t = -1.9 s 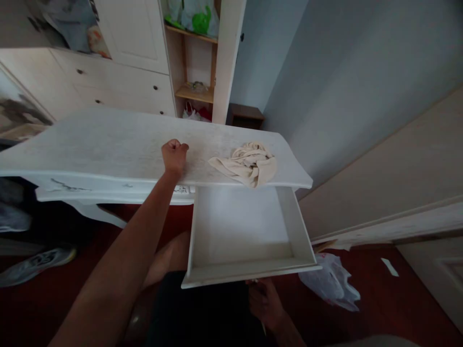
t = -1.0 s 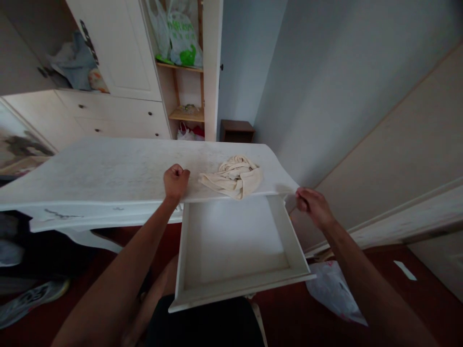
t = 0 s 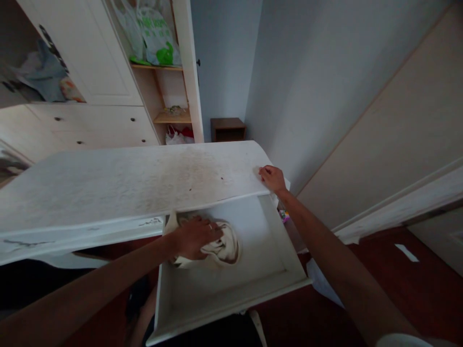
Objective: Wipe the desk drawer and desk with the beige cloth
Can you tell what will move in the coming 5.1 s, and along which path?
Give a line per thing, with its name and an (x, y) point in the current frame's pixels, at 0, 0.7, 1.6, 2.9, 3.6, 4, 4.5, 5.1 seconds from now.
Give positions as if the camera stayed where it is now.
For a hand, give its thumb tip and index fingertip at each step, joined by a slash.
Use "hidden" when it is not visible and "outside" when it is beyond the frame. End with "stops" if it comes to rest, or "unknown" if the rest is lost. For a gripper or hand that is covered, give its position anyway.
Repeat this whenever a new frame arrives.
beige cloth: (210, 243) (222, 219) (250, 257) (202, 234) (182, 301) (224, 248) (267, 233) (287, 243)
left hand: (207, 255)/(226, 236) (225, 213)/(232, 203) (269, 266)/(279, 252) (191, 229)/(204, 229) (171, 296)/(193, 293) (229, 247)/(232, 227) (268, 214)/(258, 199) (291, 270)/(299, 245)

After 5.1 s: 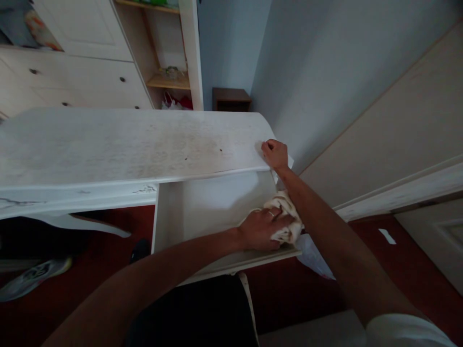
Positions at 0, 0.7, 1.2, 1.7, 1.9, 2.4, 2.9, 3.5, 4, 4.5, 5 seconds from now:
beige cloth: (281, 219) (264, 204) (247, 206) (166, 206) (151, 266) (52, 279) (40, 246) (150, 219) (158, 237) (157, 210) (144, 251)
left hand: (281, 243)/(293, 221) (272, 201)/(285, 186) (243, 207)/(258, 191) (148, 220)/(166, 188) (130, 270)/(162, 239) (6, 303)/(0, 284) (25, 255)/(43, 252) (151, 226)/(155, 220) (153, 248)/(153, 235) (156, 213)/(160, 201) (143, 264)/(146, 245)
right hand: (264, 143)/(265, 152) (262, 146)/(263, 152) (263, 146)/(263, 152) (262, 147)/(263, 153) (262, 148)/(263, 153) (263, 146)/(265, 152) (267, 280)/(272, 287) (230, 274)/(230, 275) (229, 273)/(230, 277) (225, 274)/(230, 275) (223, 276)/(228, 275)

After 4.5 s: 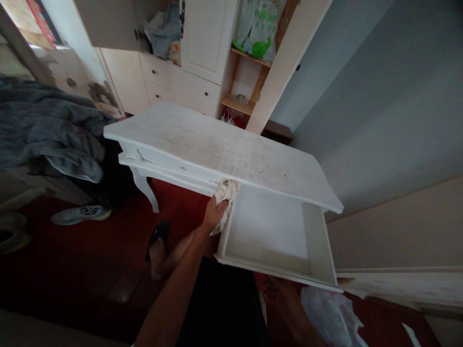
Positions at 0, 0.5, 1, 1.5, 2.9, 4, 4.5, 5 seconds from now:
beige cloth: (225, 200) (221, 227) (235, 237) (181, 263) (287, 234) (329, 226) (334, 241) (384, 254)
left hand: (226, 202)/(228, 195) (221, 236)/(221, 224) (233, 250)/(226, 230) (189, 274)/(175, 252) (287, 227)/(272, 223) (334, 239)/(325, 208) (323, 233)/(316, 217) (310, 317)/(300, 312)
right hand: (272, 276)/(268, 281) (272, 277)/(268, 280) (271, 276)/(269, 281) (274, 277)/(269, 280) (334, 306)/(305, 278) (338, 235)/(311, 214) (340, 238)/(332, 231) (399, 254)/(395, 251)

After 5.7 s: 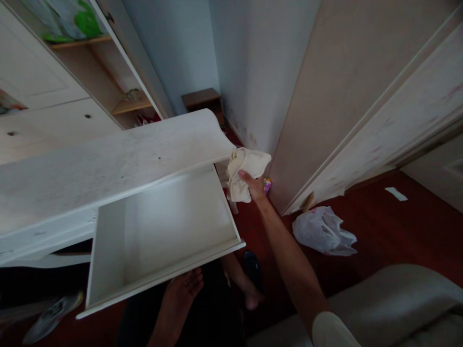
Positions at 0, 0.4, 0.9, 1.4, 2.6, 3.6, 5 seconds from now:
beige cloth: (245, 171) (230, 174) (249, 224) (234, 183) (256, 172) (158, 155) (158, 155)
left hand: (192, 272)/(189, 270) (190, 276)/(188, 276) (191, 275)/(188, 277) (193, 274)/(189, 275) (175, 280)/(194, 278) (172, 296)/(185, 285) (186, 264)/(189, 281)
right hand: (239, 172)/(243, 168) (225, 175)/(228, 171) (245, 235)/(247, 223) (227, 188)/(232, 182) (235, 180)/(251, 166) (149, 201)/(145, 175) (212, 224)/(208, 218)

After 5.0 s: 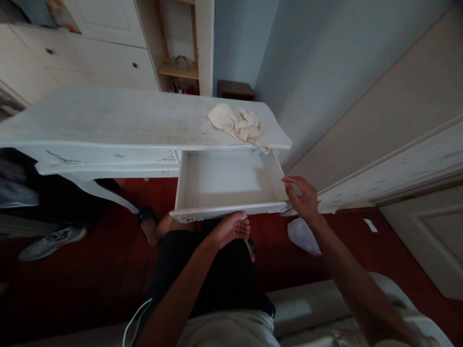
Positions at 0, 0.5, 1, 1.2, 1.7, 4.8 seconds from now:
beige cloth: (237, 124) (237, 124) (237, 124) (237, 124) (237, 124) (230, 173)
white desk drawer: (230, 185) (227, 171) (224, 159) (223, 159) (221, 155) (221, 155)
right hand: (286, 184)/(280, 181) (290, 185)/(284, 181) (277, 183)/(272, 181) (272, 180)/(267, 178) (255, 139)/(256, 124) (231, 163)/(234, 160)

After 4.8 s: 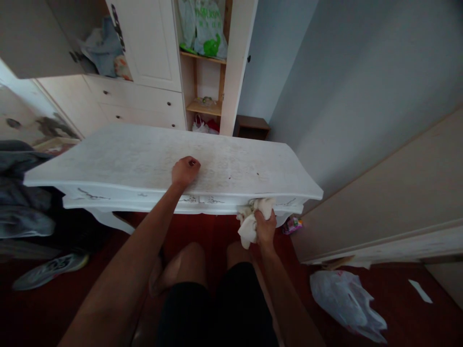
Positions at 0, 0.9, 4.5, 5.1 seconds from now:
beige cloth: (253, 218) hidden (336, 191) (268, 165)

